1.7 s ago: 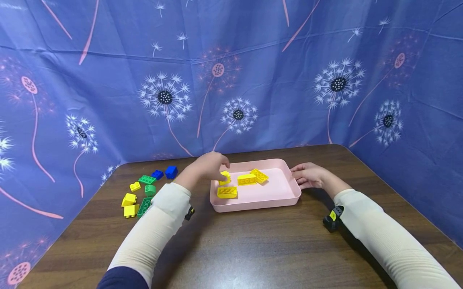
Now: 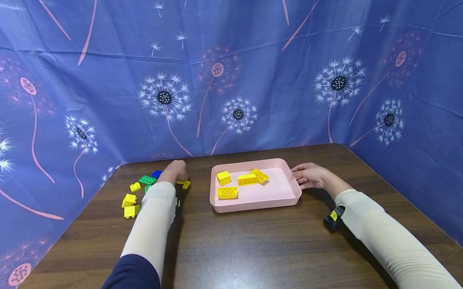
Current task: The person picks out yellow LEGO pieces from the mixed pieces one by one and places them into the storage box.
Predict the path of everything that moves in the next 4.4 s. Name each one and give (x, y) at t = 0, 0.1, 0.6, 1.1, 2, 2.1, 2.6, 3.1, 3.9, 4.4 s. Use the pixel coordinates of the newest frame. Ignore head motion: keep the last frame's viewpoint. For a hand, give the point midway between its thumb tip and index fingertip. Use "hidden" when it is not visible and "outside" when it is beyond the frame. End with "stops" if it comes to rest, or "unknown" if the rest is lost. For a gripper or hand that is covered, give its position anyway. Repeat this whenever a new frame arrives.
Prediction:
flat square yellow LEGO piece: (180, 182) (180, 182) (182, 178) (194, 172) (227, 170) (232, 171) (250, 182) (247, 196) stops
left hand: (188, 177) (187, 177) (188, 175) (202, 170) (236, 175) (240, 176) (256, 187) (260, 198) (250, 192) (227, 188)

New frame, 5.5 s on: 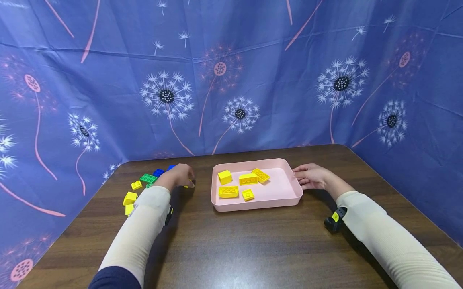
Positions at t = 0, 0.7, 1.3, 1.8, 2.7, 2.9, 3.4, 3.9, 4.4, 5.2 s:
small narrow yellow LEGO piece: (187, 186) (185, 189) (190, 184) (207, 177) (252, 174) (257, 177) (268, 179) (262, 192) stops
left hand: (196, 184) (192, 187) (198, 182) (216, 174) (257, 178) (262, 181) (276, 183) (274, 190) (270, 190) (246, 183)

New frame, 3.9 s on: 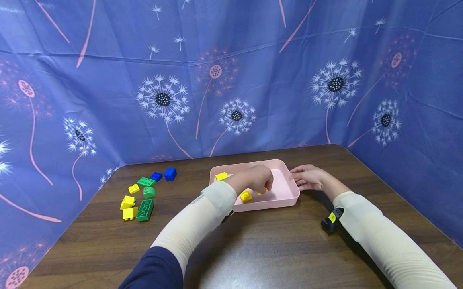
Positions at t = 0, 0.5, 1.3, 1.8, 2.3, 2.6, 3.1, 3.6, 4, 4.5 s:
left hand: (271, 191) (267, 191) (243, 184) (222, 185) (197, 186) (181, 183) (155, 182) (137, 197) (133, 209) (129, 212)

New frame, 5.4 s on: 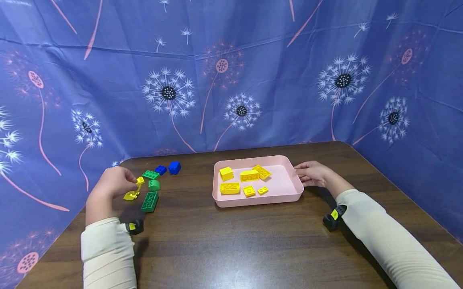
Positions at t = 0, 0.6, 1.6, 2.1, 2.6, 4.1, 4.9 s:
yellow LEGO brick with studs: (135, 189) (151, 172) (189, 167) (205, 171) (218, 175) (223, 195) (225, 196)
left hand: (137, 188) (156, 174) (193, 170) (210, 173) (224, 180) (234, 199) (224, 188)

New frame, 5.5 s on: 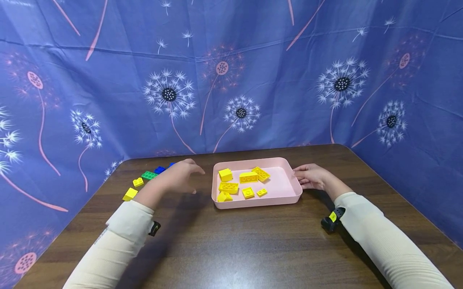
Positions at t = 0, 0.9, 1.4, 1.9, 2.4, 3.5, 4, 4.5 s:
sloped yellow LEGO brick: (130, 194) (130, 194) (130, 194) (130, 194) (131, 195) (130, 192) (138, 179) (148, 170)
left hand: (203, 184) (162, 179) (146, 185) (140, 189) (136, 195) (134, 193) (139, 184) (151, 176)

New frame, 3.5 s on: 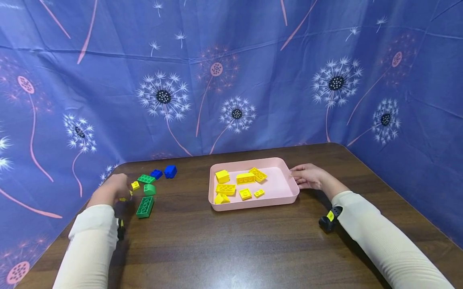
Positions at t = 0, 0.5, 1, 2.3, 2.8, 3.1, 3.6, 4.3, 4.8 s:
sloped yellow LEGO brick: (124, 197) (133, 183) (142, 174) (190, 168) (207, 167) (218, 167) (232, 166) (254, 165) (265, 168)
left hand: (130, 197) (134, 188) (146, 179) (196, 173) (214, 172) (226, 172) (239, 172) (261, 171) (271, 174)

